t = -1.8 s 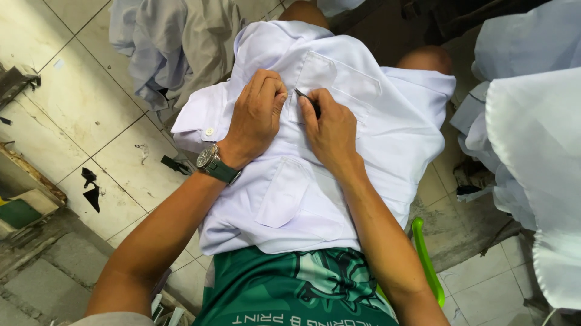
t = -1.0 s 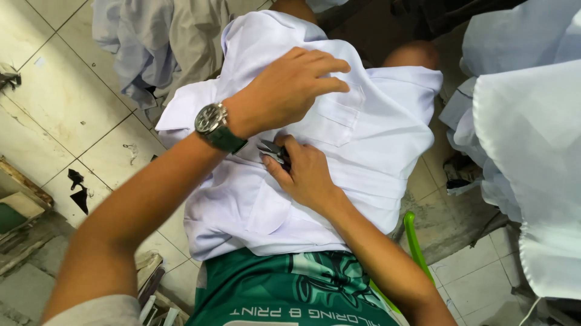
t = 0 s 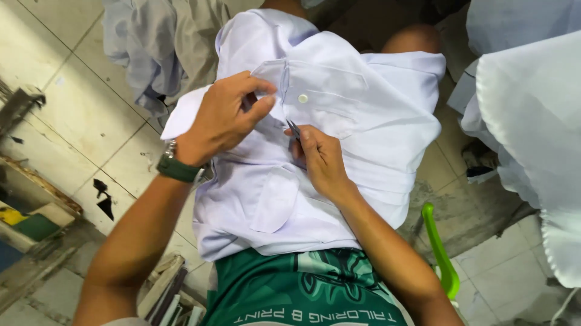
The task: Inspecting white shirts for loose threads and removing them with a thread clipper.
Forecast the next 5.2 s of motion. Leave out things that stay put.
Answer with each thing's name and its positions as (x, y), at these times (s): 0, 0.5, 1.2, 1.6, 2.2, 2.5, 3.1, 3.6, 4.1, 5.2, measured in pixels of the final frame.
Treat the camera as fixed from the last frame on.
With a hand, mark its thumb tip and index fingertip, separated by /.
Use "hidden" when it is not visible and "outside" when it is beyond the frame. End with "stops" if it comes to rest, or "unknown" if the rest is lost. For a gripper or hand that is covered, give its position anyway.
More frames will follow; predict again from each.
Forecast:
black thread clipper: (295, 132) (299, 102) (291, 96) (287, 94) (279, 86) (274, 110) (316, 90) (319, 93) (311, 107) (284, 123)
left hand: (275, 99)/(272, 96) (268, 86)/(278, 60) (222, 33)/(221, 30) (268, 83)/(263, 73) (262, 74)/(252, 82) (228, 36)/(237, 14) (295, 64)/(294, 32) (297, 91)/(290, 39) (265, 106)/(271, 87) (266, 97)/(275, 101)
right hand: (305, 129)/(286, 135) (297, 105)/(294, 96) (280, 102)/(286, 96) (277, 98)/(285, 98) (273, 88)/(281, 94) (268, 112)/(277, 113) (307, 90)/(314, 89) (307, 88)/(310, 92) (301, 107)/(293, 114) (276, 107)/(271, 112)

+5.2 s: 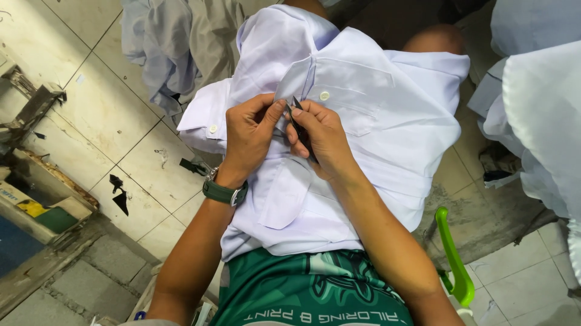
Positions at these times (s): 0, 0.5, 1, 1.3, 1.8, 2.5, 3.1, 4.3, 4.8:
white button-up shirt with flap pockets: (322, 134) (324, 132) (320, 132) (318, 133) (318, 134) (322, 136) (324, 136) (311, 132) (314, 133)
black thread clipper: (300, 125) (300, 120) (291, 114) (289, 115) (286, 114) (344, 103) (345, 96) (292, 137) (314, 153)
left hand: (282, 99)/(291, 103) (283, 100)/(288, 104) (276, 99)/(284, 104) (272, 99)/(279, 104) (266, 99)/(277, 105) (274, 98)/(278, 108) (253, 83)/(258, 82) (261, 114)/(256, 93) (281, 133)/(271, 108)
right hand: (292, 109)/(286, 114) (294, 106)/(290, 112) (286, 100)/(283, 108) (284, 99)/(281, 107) (282, 103)/(278, 109) (311, 104)/(325, 87) (324, 95)/(325, 92) (283, 136)/(291, 135) (304, 151)/(311, 152)

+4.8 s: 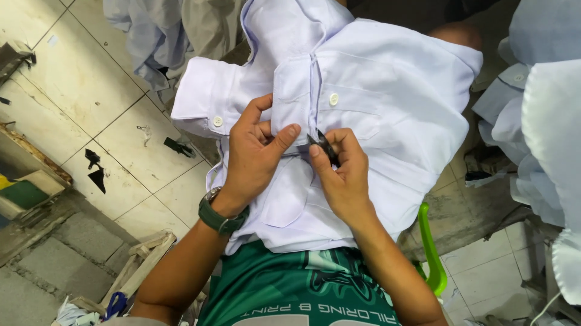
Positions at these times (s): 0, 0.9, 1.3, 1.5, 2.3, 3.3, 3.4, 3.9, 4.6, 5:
black thread clipper: (325, 148) (334, 152) (337, 152) (340, 154) (339, 152) (349, 153) (349, 152) (351, 154) (353, 152) (357, 141)
left hand: (295, 125)/(284, 96) (307, 128)/(299, 106) (311, 134)/(302, 113) (311, 135)/(306, 119) (319, 143)/(315, 140) (332, 149)/(321, 130) (332, 149)/(321, 130) (332, 149)/(322, 130) (333, 151)/(327, 133) (333, 150)/(328, 132)
right hand: (315, 145)/(322, 146) (323, 150)/(333, 153) (329, 145)/(331, 153) (331, 151)/(336, 158) (330, 148)/(334, 155) (343, 149)/(347, 156) (345, 148)/(347, 154) (342, 151)/(345, 157) (346, 146)/(348, 154) (354, 145)/(351, 154)

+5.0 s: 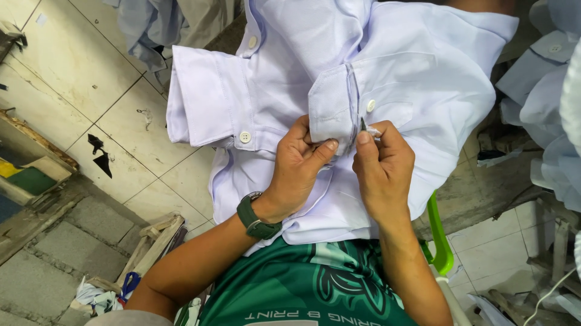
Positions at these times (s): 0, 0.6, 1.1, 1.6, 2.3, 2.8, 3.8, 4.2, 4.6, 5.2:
black thread clipper: (364, 129) (369, 133) (370, 125) (463, 143) (470, 76) (370, 115) (368, 147) (385, 129) (357, 112) (387, 126)
left hand: (337, 141)/(332, 120) (341, 146)/(339, 128) (343, 146)/(343, 130) (294, 121)/(293, 104) (295, 120)/(292, 107) (296, 112)/(288, 95) (308, 126)/(302, 106) (294, 127)/(302, 103) (290, 111)/(304, 107) (316, 126)/(329, 118)
right hand: (361, 134)/(357, 144) (359, 129)/(361, 140) (364, 121)/(367, 138) (471, 116)/(444, 107) (427, 73)/(444, 55) (355, 115)/(353, 105) (360, 140)/(361, 145) (361, 129)/(368, 118) (321, 112)/(327, 104) (344, 116)/(356, 115)

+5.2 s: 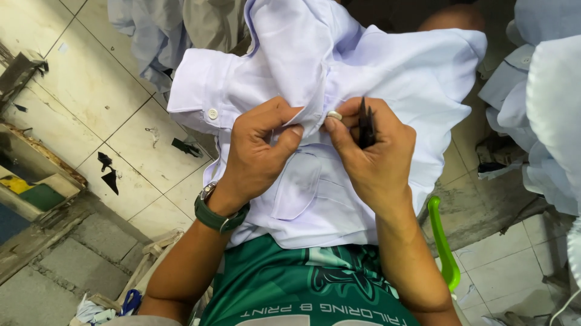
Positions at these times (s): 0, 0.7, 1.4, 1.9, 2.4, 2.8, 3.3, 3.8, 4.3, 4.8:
white button-up shirt with flap pockets: (325, 126) (324, 123) (325, 122) (321, 149) (322, 151) (317, 144) (316, 148) (318, 146) stops
black thread clipper: (366, 123) (347, 122) (348, 116) (352, 120) (342, 124) (347, 120) (335, 119) (346, 122) (342, 112) (351, 118)
left hand: (303, 125)/(314, 117) (314, 113)/(321, 104) (316, 108)/(319, 101) (315, 119)/(320, 114) (313, 122)/(320, 116) (311, 124)/(315, 114) (319, 117)/(316, 113) (321, 113)/(316, 106) (317, 115)/(324, 105) (322, 112)/(327, 102)
right hand: (328, 115)/(338, 114) (324, 110)/(330, 111) (322, 107)/(328, 108) (319, 124)/(320, 119) (322, 122)/(326, 122) (322, 119)/(324, 121) (319, 112)/(322, 113) (324, 117)/(319, 108) (326, 119)/(320, 88) (329, 113)/(327, 102)

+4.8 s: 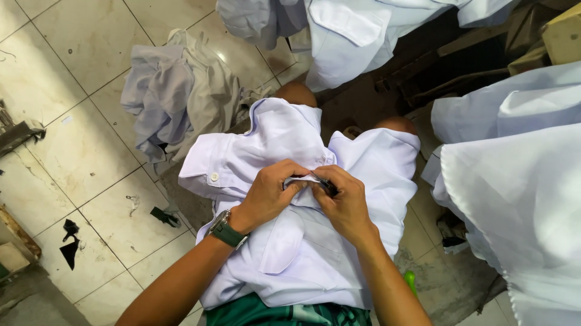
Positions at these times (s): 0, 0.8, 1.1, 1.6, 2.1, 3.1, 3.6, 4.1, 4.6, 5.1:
black thread clipper: (327, 187) (334, 192) (336, 201) (332, 210) (325, 198) (331, 189) (334, 192) (331, 196) (339, 189) (399, 203)
left hand: (306, 181)/(309, 175) (311, 192)/(309, 188) (312, 197)/(305, 196) (314, 205)/(301, 204) (308, 194)/(299, 195) (307, 186)/(306, 174) (310, 184)/(305, 181) (308, 179)/(303, 177) (319, 191)/(313, 188) (267, 155)/(254, 142)
right hand: (311, 183)/(309, 175) (313, 193)/(316, 191) (317, 202)/(317, 197) (321, 209)/(316, 203) (318, 197)/(316, 190) (314, 182)/(315, 178) (317, 186)/(316, 182) (319, 184)/(318, 182) (326, 176)/(327, 166) (386, 195)/(389, 196)

